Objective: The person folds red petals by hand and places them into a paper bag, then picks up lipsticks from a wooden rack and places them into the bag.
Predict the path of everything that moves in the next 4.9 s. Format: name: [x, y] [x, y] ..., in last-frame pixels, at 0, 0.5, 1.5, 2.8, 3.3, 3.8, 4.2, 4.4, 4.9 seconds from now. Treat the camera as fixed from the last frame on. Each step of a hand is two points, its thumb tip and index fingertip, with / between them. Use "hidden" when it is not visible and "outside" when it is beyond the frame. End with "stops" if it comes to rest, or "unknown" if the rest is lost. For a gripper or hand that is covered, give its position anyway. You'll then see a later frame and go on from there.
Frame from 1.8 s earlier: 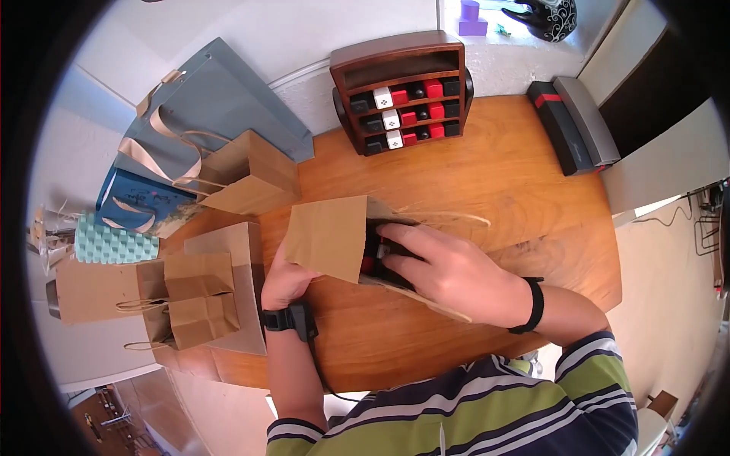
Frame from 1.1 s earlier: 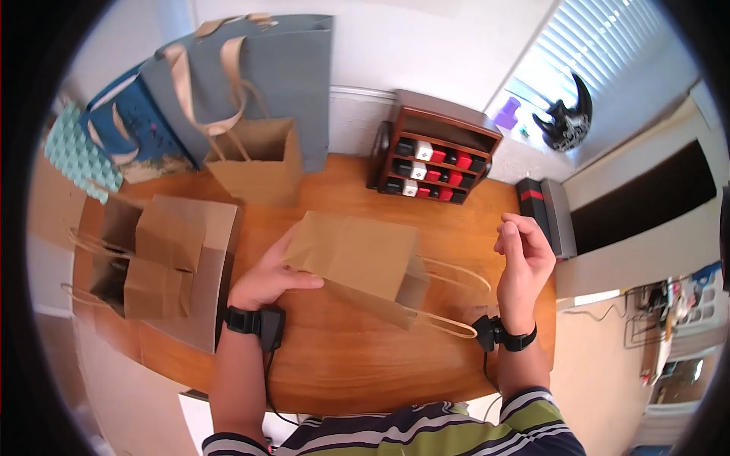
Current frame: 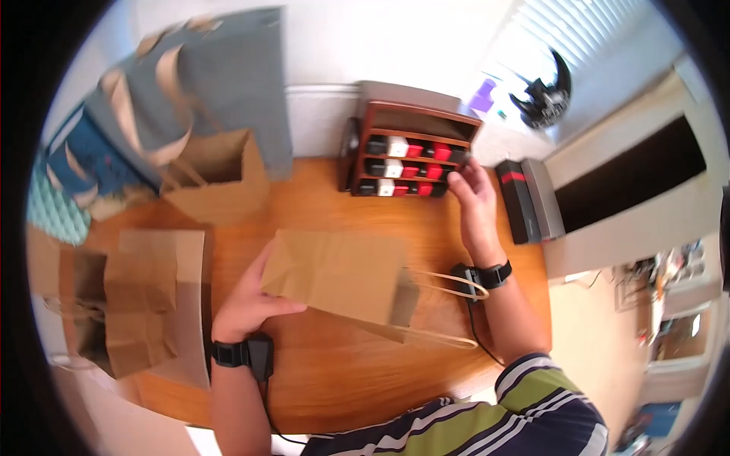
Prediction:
small brown paper bag: [340, 279] [310, 266] [277, 270] stops
wooden lipstick rack: [411, 142] [411, 142] [411, 142] [403, 154] [397, 175] stops
left hand: [304, 307]/[292, 239] [282, 296]/[276, 253] [269, 342]/[251, 323] [355, 163]/[353, 150] [348, 172]/[355, 153] [361, 172]/[367, 154] stops
right hand: [452, 175]/[465, 156] [411, 313]/[406, 264] [451, 194]/[464, 176] [445, 219]/[457, 174] [454, 229]/[439, 206] [461, 214]/[437, 214] [452, 227]/[438, 215] [449, 228]/[437, 212] [454, 216]/[435, 213]

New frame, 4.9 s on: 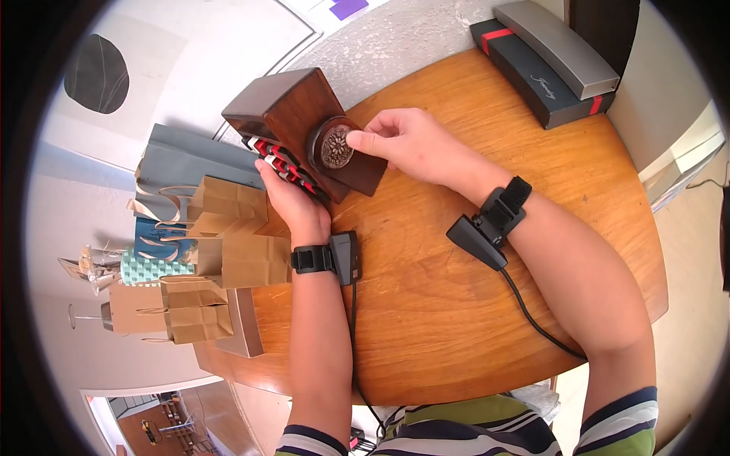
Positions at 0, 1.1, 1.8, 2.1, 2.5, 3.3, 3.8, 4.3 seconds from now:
wooden lipstick rack: [300, 133] [298, 138] [299, 138] [299, 138] [301, 133] [303, 129] [298, 124] [296, 115]
right hand: [348, 143]/[369, 145] [340, 175]/[370, 150] [352, 154]/[364, 150] [353, 154]/[368, 147] [354, 148]/[369, 146] [357, 136]/[373, 134] [368, 100]/[382, 103] [359, 107]/[374, 89]

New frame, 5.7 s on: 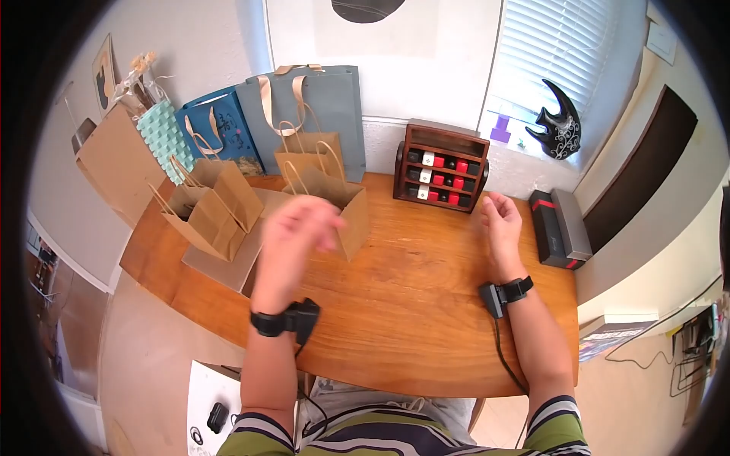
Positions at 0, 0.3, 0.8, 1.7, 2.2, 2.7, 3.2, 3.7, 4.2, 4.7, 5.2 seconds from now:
small brown paper bag: [340, 214] [340, 214] [340, 214] [330, 218] [329, 218] [329, 216] [330, 216] [337, 217] [347, 223] [374, 244] [370, 264]
black, white and red square lipsticks: [428, 158] [428, 158] [428, 158] [426, 160] [423, 159] [425, 158] [426, 160] [428, 161] [427, 202] [422, 235] [416, 247]
left hand: [316, 207]/[330, 211] [258, 184]/[275, 182] [283, 195]/[300, 188] [317, 218]/[317, 198] [318, 221]/[319, 198] [319, 222]/[319, 199] [321, 225]/[320, 201] [315, 241]/[324, 210] [320, 245]/[324, 204] [341, 264]/[352, 216] [341, 289]/[357, 230]
right hand: [484, 199]/[488, 194] [445, 187]/[459, 178] [404, 162]/[441, 155] [411, 166]/[446, 159] [404, 158]/[442, 152] [408, 161]/[442, 155] [412, 163]/[443, 157] [417, 163]/[448, 159] [440, 211]/[458, 196] [449, 240]/[449, 221] [430, 260]/[442, 231]

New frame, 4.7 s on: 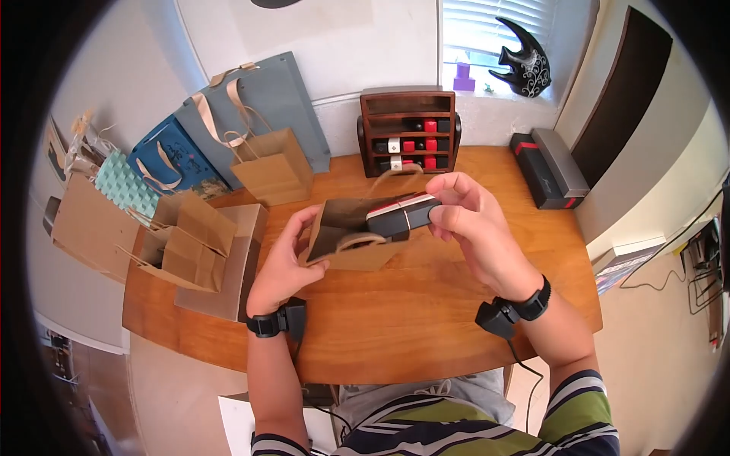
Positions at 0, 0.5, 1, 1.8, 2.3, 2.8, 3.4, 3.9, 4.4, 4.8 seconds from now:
small brown paper bag: [356, 234] [356, 257] [367, 262] [362, 252] [350, 257] [354, 250] [358, 251] [354, 275] [344, 262] [334, 269]
black, white and red square lipsticks: [404, 214] [400, 228] [400, 246] [370, 255] [358, 262] [359, 259] [370, 254] [369, 275] [355, 274] [340, 277]
left hand: [326, 266]/[324, 211] [333, 294]/[333, 225] [350, 305]/[347, 227] [325, 289]/[329, 221] [328, 292]/[323, 214] [339, 302]/[326, 220] [336, 294]/[331, 231] [327, 282]/[329, 223] [291, 245]/[332, 206] [260, 223]/[323, 209]
right hand: [436, 213]/[431, 190] [420, 240]/[426, 203] [403, 270]/[395, 238] [427, 271]/[412, 261] [405, 301]/[397, 292] [399, 277]/[385, 267] [402, 279]/[384, 261] [400, 337]/[381, 310] [388, 331]/[370, 296] [384, 364]/[363, 326]

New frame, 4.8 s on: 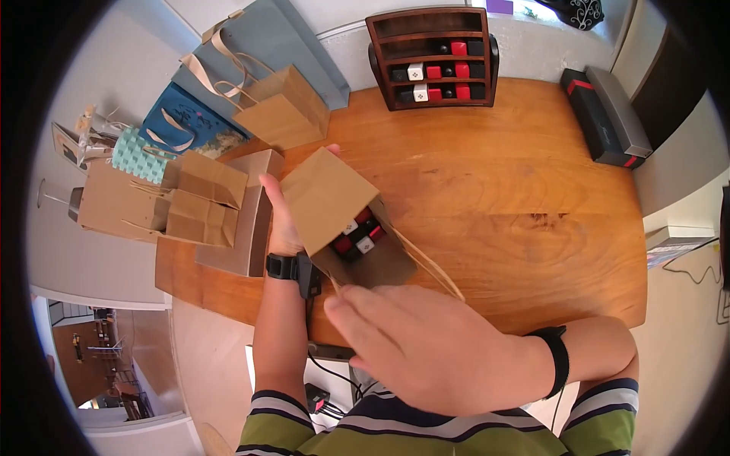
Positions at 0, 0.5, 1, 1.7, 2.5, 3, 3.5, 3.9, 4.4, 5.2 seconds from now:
small brown paper bag: [344, 219] [334, 208] [331, 176] [331, 181] [332, 184] [330, 183] [325, 181] [327, 185] [319, 174] [324, 181]
black, white and red square lipsticks: [351, 228] [332, 205] [332, 180] hidden hidden [331, 178] [324, 187] [324, 191] [320, 183] [325, 189]
black and red lipsticks: [459, 48] [459, 48] [459, 48] [459, 48] [445, 45] [446, 47] [448, 46] [454, 50] [471, 101] [370, 217]
left hand: [255, 174]/[332, 151] [257, 163]/[315, 146] [259, 161]/[295, 144] [257, 159]/[293, 143] [256, 159]/[291, 144] [257, 159]/[291, 143] [258, 160]/[289, 143] [255, 160]/[291, 142] [252, 166]/[283, 146] [259, 171]/[287, 147]
right hand: [371, 354]/[345, 307] [416, 307]/[402, 274] [458, 64]/[504, 41] [428, 60]/[479, 36] [417, 50]/[474, 29] [425, 54]/[460, 28] [429, 53]/[448, 43] [432, 53]/[453, 43] [456, 119]/[479, 100] [369, 255]/[377, 219]

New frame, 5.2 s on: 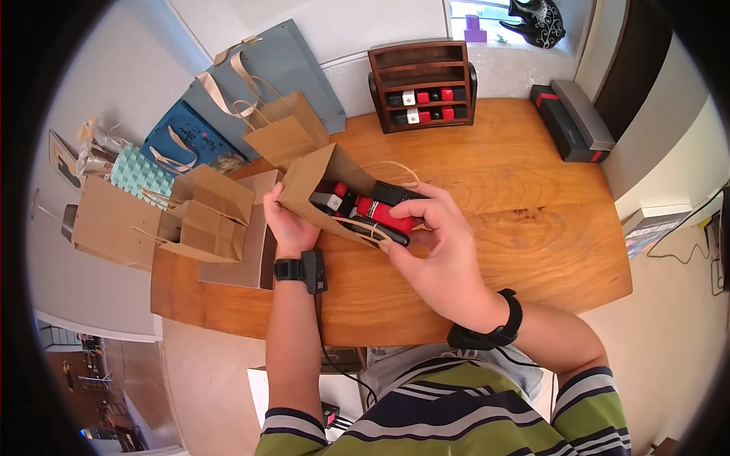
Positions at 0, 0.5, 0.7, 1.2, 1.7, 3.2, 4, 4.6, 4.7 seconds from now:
small brown paper bag: [333, 194] [336, 198] [339, 202] [340, 195] [337, 195] [341, 212] stops
black and red lipsticks: [386, 213] [382, 222] [374, 222] [360, 197] [333, 194] [324, 200] stops
left hand: [275, 184]/[299, 164] [277, 184]/[302, 163] [282, 184]/[310, 161] [288, 184]/[315, 161] [283, 183]/[310, 163] [287, 180]/[323, 160] [285, 184]/[313, 165] stops
right hand: [388, 244]/[395, 210] [381, 247]/[392, 216] [375, 245]/[387, 213] [341, 214]/[349, 184] [354, 218]/[356, 182] [423, 235]/[421, 238] [424, 235]/[421, 239] unknown

